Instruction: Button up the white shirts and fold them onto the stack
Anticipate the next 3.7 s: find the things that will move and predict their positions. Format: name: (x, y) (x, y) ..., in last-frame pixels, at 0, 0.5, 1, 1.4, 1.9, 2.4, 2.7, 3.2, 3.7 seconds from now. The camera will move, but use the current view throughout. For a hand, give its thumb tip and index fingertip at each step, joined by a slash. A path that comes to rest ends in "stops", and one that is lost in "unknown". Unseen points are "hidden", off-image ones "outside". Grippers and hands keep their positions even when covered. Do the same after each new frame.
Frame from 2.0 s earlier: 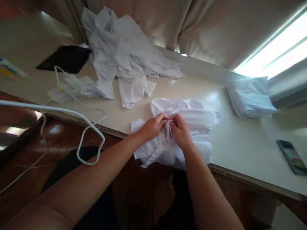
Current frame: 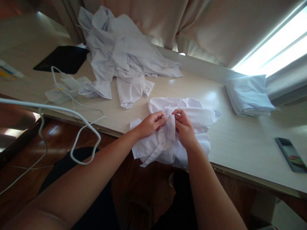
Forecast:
left hand: (169, 119)/(166, 123) (166, 120)/(161, 124) (166, 119)/(163, 124) (166, 119)/(166, 123) (166, 121)/(167, 126) (166, 121)/(168, 126) (166, 120)/(167, 124) (164, 115)/(165, 113) (156, 117)/(153, 109)
right hand: (172, 120)/(175, 115) (172, 121)/(175, 118) (172, 122)/(174, 117) (169, 121)/(171, 117) (169, 124)/(173, 119) (170, 124)/(175, 120) (170, 121)/(173, 117) (174, 117)/(177, 114) (239, 126)/(237, 121)

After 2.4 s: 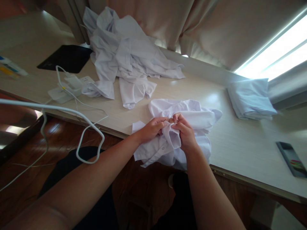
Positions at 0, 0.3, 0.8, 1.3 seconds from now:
left hand: (169, 123)/(170, 127) (169, 121)/(169, 125) (167, 116)/(168, 115) (158, 118)/(156, 110)
right hand: (173, 127)/(178, 122) (174, 123)/(177, 120) (177, 119)/(180, 116) (242, 130)/(240, 125)

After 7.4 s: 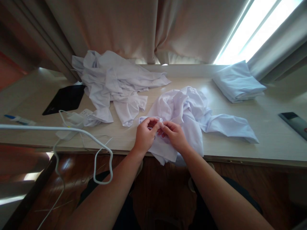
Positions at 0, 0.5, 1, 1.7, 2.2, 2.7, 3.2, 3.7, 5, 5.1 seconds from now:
left hand: (162, 123)/(160, 122) (154, 121)/(153, 119) (162, 125)/(162, 123) (163, 125)/(163, 125) (159, 125)/(160, 125) (160, 127)/(161, 126) stops
right hand: (162, 124)/(159, 129) (168, 122)/(165, 125) (165, 126)/(163, 128) (167, 126)/(166, 129) (163, 126)/(162, 128) (166, 128)/(163, 129) stops

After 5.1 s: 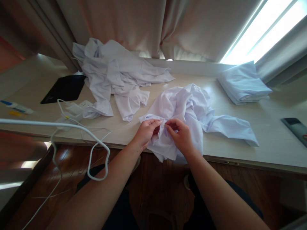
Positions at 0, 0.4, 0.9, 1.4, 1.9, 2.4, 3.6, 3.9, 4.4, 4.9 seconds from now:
left hand: (163, 122)/(164, 123) (165, 123)/(165, 122) (165, 124)/(165, 123) (166, 125)/(165, 124) (167, 126)/(167, 125) (167, 125)/(167, 125) (168, 123)/(167, 125) (166, 124)/(164, 126) (166, 124)/(165, 127) (166, 127)/(167, 129)

